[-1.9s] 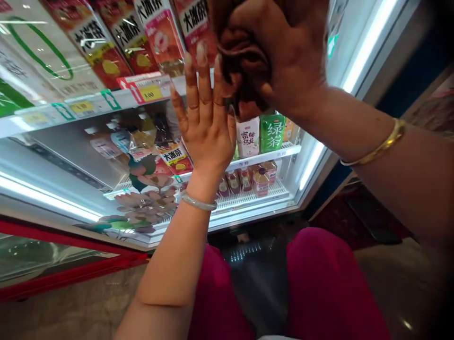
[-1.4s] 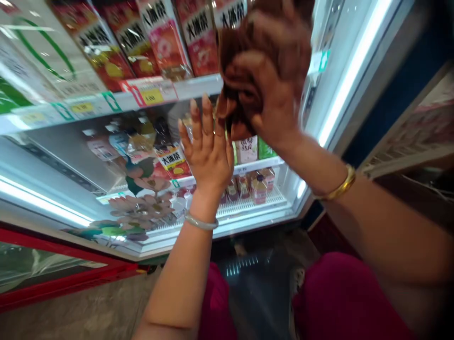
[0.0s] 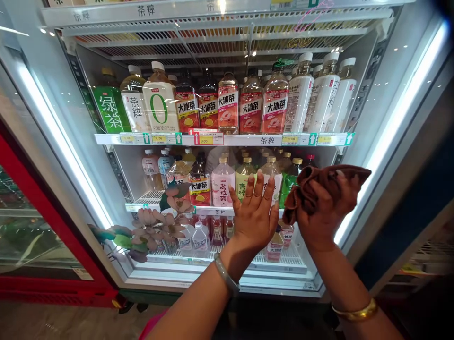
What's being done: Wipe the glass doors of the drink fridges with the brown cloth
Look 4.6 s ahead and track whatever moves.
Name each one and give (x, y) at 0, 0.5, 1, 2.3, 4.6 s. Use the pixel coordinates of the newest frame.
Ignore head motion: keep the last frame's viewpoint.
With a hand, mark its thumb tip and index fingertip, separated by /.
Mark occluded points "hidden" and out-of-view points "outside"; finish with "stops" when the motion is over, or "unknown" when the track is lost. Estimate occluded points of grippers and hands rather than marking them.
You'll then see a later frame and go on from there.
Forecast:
brown cloth: (323, 191) (327, 200) (307, 190) hidden (237, 182)
left hand: (272, 203)/(272, 177) (274, 203)/(277, 179) (275, 205)/(273, 179) (254, 211)/(248, 183) (203, 208)/(195, 184)
right hand: (293, 200)/(307, 185) (304, 206)/(323, 188) (284, 201)/(290, 187) unknown

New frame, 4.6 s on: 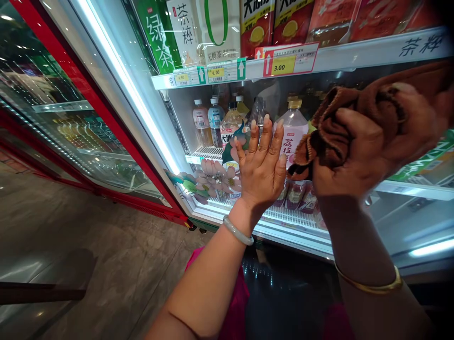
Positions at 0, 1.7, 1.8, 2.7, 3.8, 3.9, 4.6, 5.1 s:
brown cloth: (365, 118) (355, 124) (358, 122) (312, 139) (316, 122) (289, 104) (282, 134) (253, 131)
left hand: (281, 160)/(280, 124) (319, 173)/(321, 109) (342, 166)/(330, 97) (332, 155)/(353, 133) (330, 144)/(350, 117) (309, 121)/(305, 80) (299, 149)/(294, 125) (269, 147)/(252, 125)
right hand: (319, 147)/(326, 119) (314, 177)/(352, 131) (338, 186)/(383, 126) (354, 128)/(365, 94) (345, 144)/(378, 101) (344, 145)/(371, 104) (347, 141)/(375, 99) (317, 143)/(338, 99)

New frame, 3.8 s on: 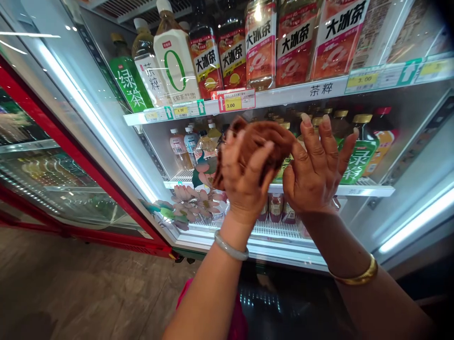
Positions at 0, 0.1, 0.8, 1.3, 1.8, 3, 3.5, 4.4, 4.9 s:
brown cloth: (255, 151) (229, 140) (234, 161) (211, 160) (211, 165) (258, 170) (271, 173) (270, 155) (285, 152)
left hand: (272, 167)/(274, 148) (250, 151)/(235, 124) (252, 172)/(239, 155) (229, 172)/(208, 157) (226, 174)/(206, 159) (273, 181)/(272, 165) (290, 185)/(294, 171) (287, 169)/(277, 146) (301, 167)/(296, 142)
right hand: (285, 165)/(289, 136) (285, 166)/(286, 137) (287, 162)/(289, 134) (265, 165)/(265, 134) (263, 167)/(262, 137) (298, 159)/(299, 126) (306, 164)/(313, 133) (346, 156)/(370, 115) (345, 157)/(369, 117)

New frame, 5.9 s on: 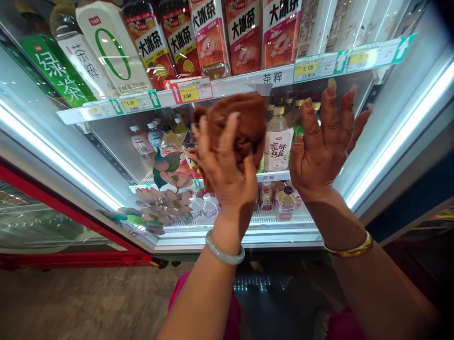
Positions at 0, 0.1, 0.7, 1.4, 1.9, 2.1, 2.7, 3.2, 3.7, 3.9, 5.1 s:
brown cloth: (233, 130) (220, 133) (244, 156) (269, 160) (267, 149) (288, 163) (284, 166) (282, 175) (268, 174) (243, 154) (254, 120)
left hand: (247, 150)/(234, 120) (239, 151)/(213, 119) (256, 174)/(251, 151) (279, 176)/(283, 164) (278, 167)/(273, 148) (296, 181)/(298, 169) (303, 191)/(297, 173) (287, 191)/(293, 182) (269, 189)/(273, 174) (250, 175)/(245, 153) (267, 149)/(248, 113)
right hand: (296, 139)/(304, 101) (297, 138)/(302, 101) (296, 142)/(306, 103) (303, 143)/(308, 106) (306, 149)/(329, 110) (308, 149)/(330, 112) (315, 148)/(330, 109) (313, 150)/(331, 110) (308, 153)/(331, 115) (308, 153)/(331, 115) (312, 147)/(331, 110)

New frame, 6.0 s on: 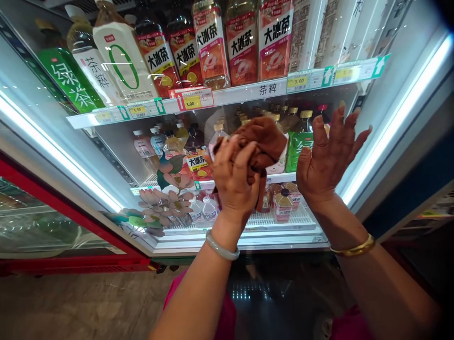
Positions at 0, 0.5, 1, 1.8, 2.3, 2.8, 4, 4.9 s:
brown cloth: (253, 148) (259, 151) (267, 159) (252, 159) (236, 161) (230, 157) (252, 164) (240, 169)
left hand: (258, 168)/(256, 145) (257, 169)/(259, 148) (266, 177)/(269, 157) (252, 176)/(250, 155) (242, 180)/(238, 160) (238, 175)/(229, 155) (250, 184)/(253, 166) (238, 186)/(240, 170)
right hand: (305, 152)/(319, 118) (304, 152)/(320, 118) (305, 151)/(319, 118) (262, 161)/(274, 131) (266, 160)/(274, 131) (265, 161)/(274, 132) (263, 162)/(274, 132) (268, 161)/(275, 132)

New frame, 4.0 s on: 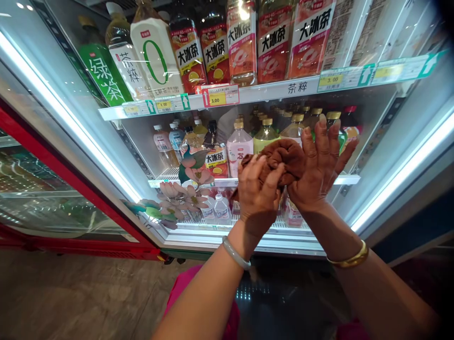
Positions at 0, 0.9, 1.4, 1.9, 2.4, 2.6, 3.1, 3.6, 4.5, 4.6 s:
brown cloth: (277, 163) (263, 167) (238, 180) (253, 192) (279, 195) (285, 200) (295, 190) (362, 180) (320, 187) (324, 188)
left hand: (273, 183)/(279, 165) (259, 185)/(265, 169) (237, 194)/(241, 181) (250, 201)/(255, 193) (273, 205)/(279, 197) (283, 209)/(289, 200) (287, 201)/(290, 185) (309, 206)/(295, 176) (297, 209)/(304, 192) (304, 212)/(310, 197)
right hand: (287, 162)/(306, 130) (293, 161)/(307, 131) (290, 167)/(303, 138) (285, 181)/(295, 159) (294, 189)/(295, 169) (299, 197)/(295, 182) (284, 213)/(292, 199) (339, 185)/(347, 173) (306, 208)/(301, 192) (314, 206)/(307, 192)

